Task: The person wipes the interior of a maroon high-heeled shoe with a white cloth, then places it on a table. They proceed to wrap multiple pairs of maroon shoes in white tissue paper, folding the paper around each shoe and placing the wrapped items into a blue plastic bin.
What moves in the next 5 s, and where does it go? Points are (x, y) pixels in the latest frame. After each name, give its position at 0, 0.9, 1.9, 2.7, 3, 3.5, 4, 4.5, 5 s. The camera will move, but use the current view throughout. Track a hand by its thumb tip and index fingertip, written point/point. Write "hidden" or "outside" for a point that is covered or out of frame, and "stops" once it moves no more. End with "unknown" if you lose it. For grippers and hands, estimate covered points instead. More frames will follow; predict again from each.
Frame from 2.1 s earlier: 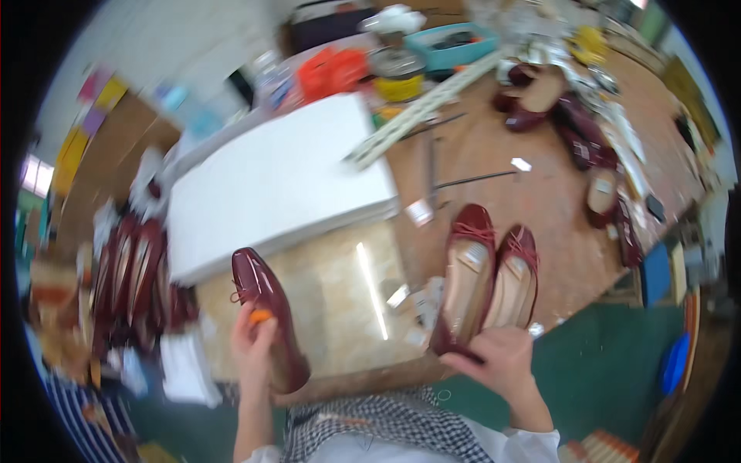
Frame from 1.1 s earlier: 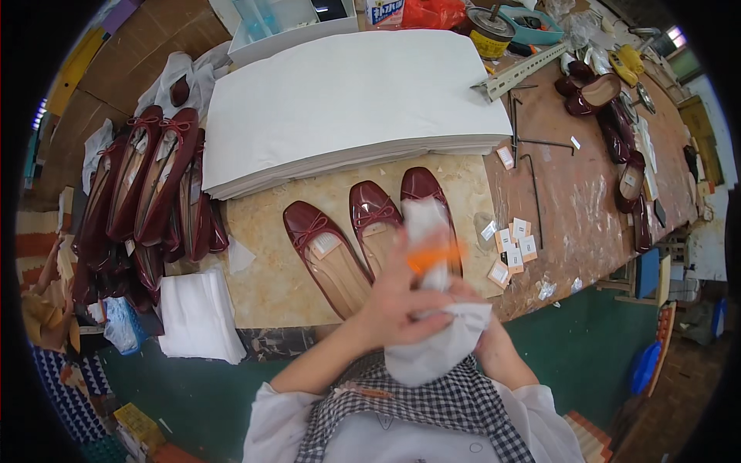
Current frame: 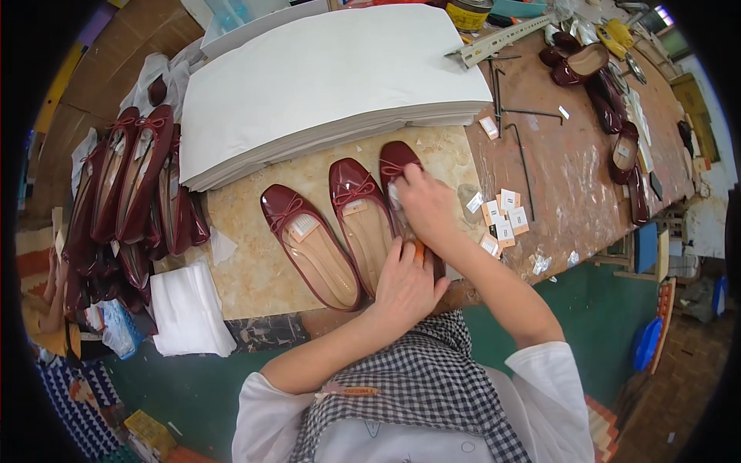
white tissue paper sheet: (330, 75) (417, 182) (402, 237) (358, 213) stops
white tissue paper sheet: hidden (298, 84) (298, 84) (298, 84) (336, 87) (328, 303) (297, 228) (294, 225) (304, 217)
thin black support rod: (523, 170) (523, 170) (523, 170) (523, 170) (523, 170) (523, 170) (523, 170) (523, 170) (516, 141)
left hand: (445, 280)/(424, 254) (461, 280)/(449, 274) (427, 293)/(394, 259) (343, 126)/(332, 87) (334, 118)/(325, 98) (322, 260)/(311, 230) (381, 295)/(348, 266) (302, 289)/(285, 269) (277, 270)/(320, 254)
right hand: (410, 202)/(399, 172) (487, 199)/(464, 188) (406, 239)/(404, 216) (386, 221)/(388, 186) (432, 246)/(439, 203) (351, 311)/(321, 254) (312, 236)/(299, 224) (408, 178)/(402, 157) (520, 153)/(514, 147)

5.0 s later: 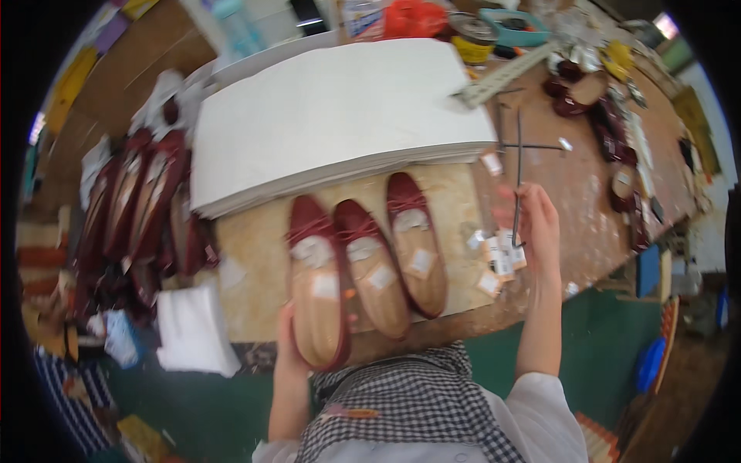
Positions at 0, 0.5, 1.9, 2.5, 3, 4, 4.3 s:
maroon shoe with bow: (316, 281) (290, 249) (256, 278) stops
maroon shoe with bow: (372, 269) (372, 269) (349, 273) (332, 270) (317, 262) (281, 281) (281, 281)
maroon shoe with bow: (416, 244) (416, 244) (416, 244) (416, 244) (416, 244) (324, 252) (316, 259)
white tissue paper sheet: (411, 220) (411, 220) (411, 220) (411, 220) (411, 220) (310, 227) (302, 237)
white tissue paper sheet: (362, 249) (362, 249) (341, 246) (326, 245) hidden hidden hidden
white tissue paper sheet: (313, 250) (279, 220) hidden hidden hidden hidden hidden
thin black support rod: (518, 179) (322, 258) hidden (256, 282) stops
thin black support rod: (535, 146) (535, 146) (483, 185) (357, 264) (329, 275) (285, 292) (285, 292)
thin black support rod: (502, 132) (502, 132) (502, 132) (502, 132) (502, 132) (400, 242) (338, 263)
left hand: (285, 299)/(327, 285) (259, 287)/(282, 254) (315, 287)/(357, 279) (340, 316)/(334, 268) (358, 292)/(335, 261) (308, 279)/(314, 246) (302, 294)/(307, 253)
right hand: (521, 191)/(516, 185) (353, 316)/(337, 283) (495, 226)/(501, 209) (366, 296)/(364, 267) (508, 141)/(514, 128) (437, 291)/(427, 263) (382, 312)/(369, 287)

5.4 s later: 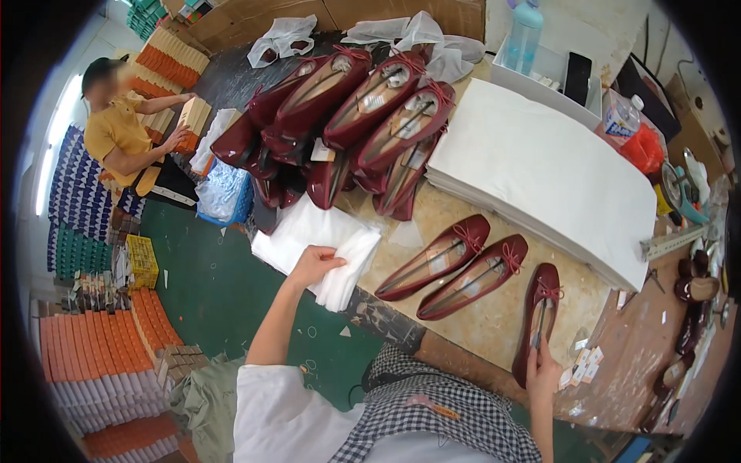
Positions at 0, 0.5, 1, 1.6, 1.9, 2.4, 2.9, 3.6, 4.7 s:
bunch of white fabric bags: (318, 249) (309, 240) (308, 245) (164, 224) (167, 154) (159, 137) (181, 146) (194, 135) (195, 157)
maroon shoe with bow: (405, 127) (405, 127) (405, 127) (405, 127) (319, 158) hidden hidden hidden hidden
maroon shoe with bow: hidden hidden hidden hidden (275, 86) (275, 86) (275, 86) (190, 147) hidden
white fabric bag: hidden hidden hidden hidden (278, 209) (266, 71) (274, 41) stops
white fabric bag: hidden hidden hidden hidden hidden hidden hidden (281, 178) (255, 65)
left hand: (344, 260)/(343, 259) (374, 269)/(358, 260) (342, 245)/(346, 249) (152, 220)/(154, 221) (176, 139)/(178, 137) (156, 134)/(160, 138) (198, 149)/(201, 157) (208, 126)/(209, 134) (208, 153)/(212, 158)
right hand: (534, 349)/(543, 334) (528, 359)/(545, 336) (428, 396)/(442, 379) (191, 191)/(194, 165) (219, 154)/(234, 121) (169, 106)/(180, 99) (195, 149)/(207, 157) (198, 178)/(197, 163) (212, 164)/(219, 168)

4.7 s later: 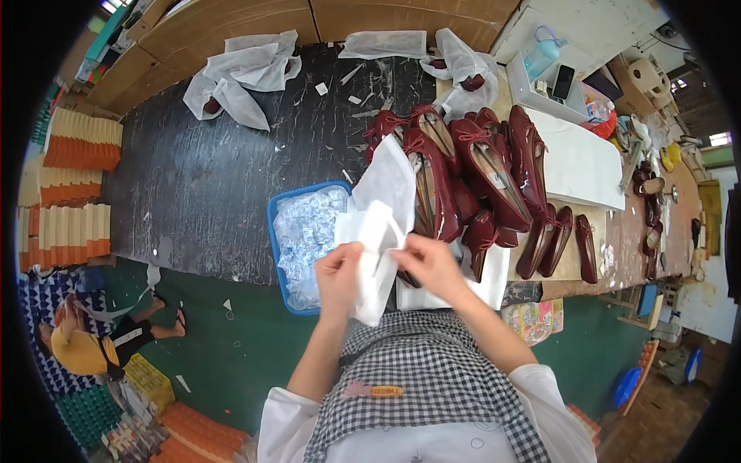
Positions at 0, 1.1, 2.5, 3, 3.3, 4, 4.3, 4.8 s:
bunch of white fabric bags: (368, 260) (400, 245) (421, 209) (421, 232) (441, 234) (414, 269) (414, 257) (401, 267)
maroon shoe with bow: (528, 162) (528, 162) (523, 217) hidden hidden hidden hidden hidden
maroon shoe with bow: hidden hidden hidden (516, 190) (517, 191) (463, 59) (463, 59) hidden
maroon shoe with bow: hidden hidden (498, 236) (498, 236) (498, 236) (498, 236) (472, 244) (472, 246)
white fabric bag: (386, 179) (380, 163) stops
white fabric bag: (380, 249) (372, 37) (331, 67) stops
white fabric bag: hidden (415, 254) (428, 220) (466, 35) (474, 55) hidden hidden hidden
white fabric bag: hidden hidden hidden (384, 243) (403, 243) (397, 39) stops
left hand: (356, 246)/(362, 249) (379, 234)/(382, 232) (424, 196)/(421, 192) (402, 224)/(398, 235) (425, 215)/(421, 207) (399, 253)/(400, 248) (413, 251)/(413, 242) (397, 249)/(394, 249)
right hand: (393, 257)/(397, 257) (446, 248)/(445, 241) (552, 256)/(551, 223) (454, 243)/(453, 237) (511, 232)/(518, 214) (458, 268)/(453, 263) (465, 273)/(473, 259) (470, 276)/(480, 257)

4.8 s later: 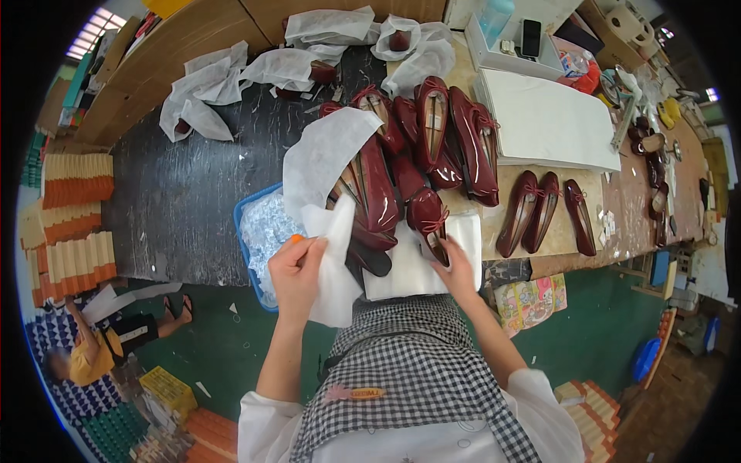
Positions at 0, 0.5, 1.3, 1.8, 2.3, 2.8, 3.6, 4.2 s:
bunch of white fabric bags: (330, 260) (348, 266) (335, 272) (336, 253) (294, 257) (300, 251) (278, 175) (299, 198)
maroon shoe with bow: (430, 227) (426, 221) (425, 221) (402, 273) hidden hidden hidden hidden
maroon shoe with bow: (375, 185) (375, 185) (375, 185) (375, 185) (375, 185) (366, 177) (271, 39) (271, 39)
white fabric bag: hidden hidden (340, 277) (342, 258) (286, 55) (286, 55) hidden hidden
white fabric bag: hidden hidden hidden hidden hidden (324, 253) (324, 44) (327, 35)
left hand: (323, 243)/(322, 243) (339, 247)/(344, 255) (318, 258)/(318, 253) (337, 246)/(335, 237) (280, 252)/(287, 263) (278, 242)/(276, 240) (278, 196)/(283, 201) (273, 198)/(278, 200)
right hand: (435, 259)/(444, 238) (402, 266)/(402, 262) (433, 268)/(434, 254) (446, 305)/(444, 288) (299, 255)/(302, 253) (369, 226)/(364, 199) (310, 188)/(313, 174) (346, 190)/(349, 180)

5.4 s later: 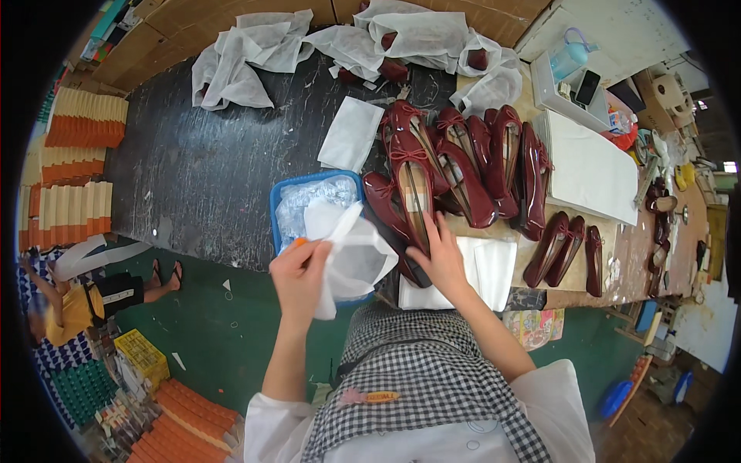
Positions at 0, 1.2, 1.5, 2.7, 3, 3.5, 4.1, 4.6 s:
bunch of white fabric bags: (347, 255) (380, 232) (426, 228) (371, 222) (367, 231) (358, 210) (308, 227) (321, 214)
maroon shoe with bow: (465, 185) (495, 217) (431, 153) hidden hidden hidden hidden hidden
maroon shoe with bow: hidden hidden hidden (435, 144) (420, 146) (422, 223) (206, 93) (206, 93)
maroon shoe with bow: hidden hidden hidden (388, 151) (388, 151) (388, 151) (388, 151) (425, 154)
white fabric bag: (357, 257) (236, 68) (236, 68) (236, 68) (236, 68) hidden hidden hidden
white fabric bag: hidden (400, 239) (426, 152) hidden hidden hidden hidden hidden
white fabric bag: hidden hidden hidden (422, 28) (405, 24) stops
white fabric bag: hidden hidden hidden hidden (375, 227) (363, 217) (227, 79) (227, 79)
left hand: (324, 246)/(322, 241) (389, 218)/(387, 213) (432, 268)/(434, 263) (352, 227)/(352, 229) (333, 236)/(328, 232) (359, 213)/(355, 209) (278, 221)/(281, 225) (321, 194)/(319, 194)
right hand: (417, 245)/(427, 217) (536, 264)/(528, 222) (462, 232)/(454, 210) (384, 221)/(380, 210) (423, 178)/(432, 164) (471, 256)/(463, 227) (384, 181)/(386, 171) (425, 186)/(433, 173)

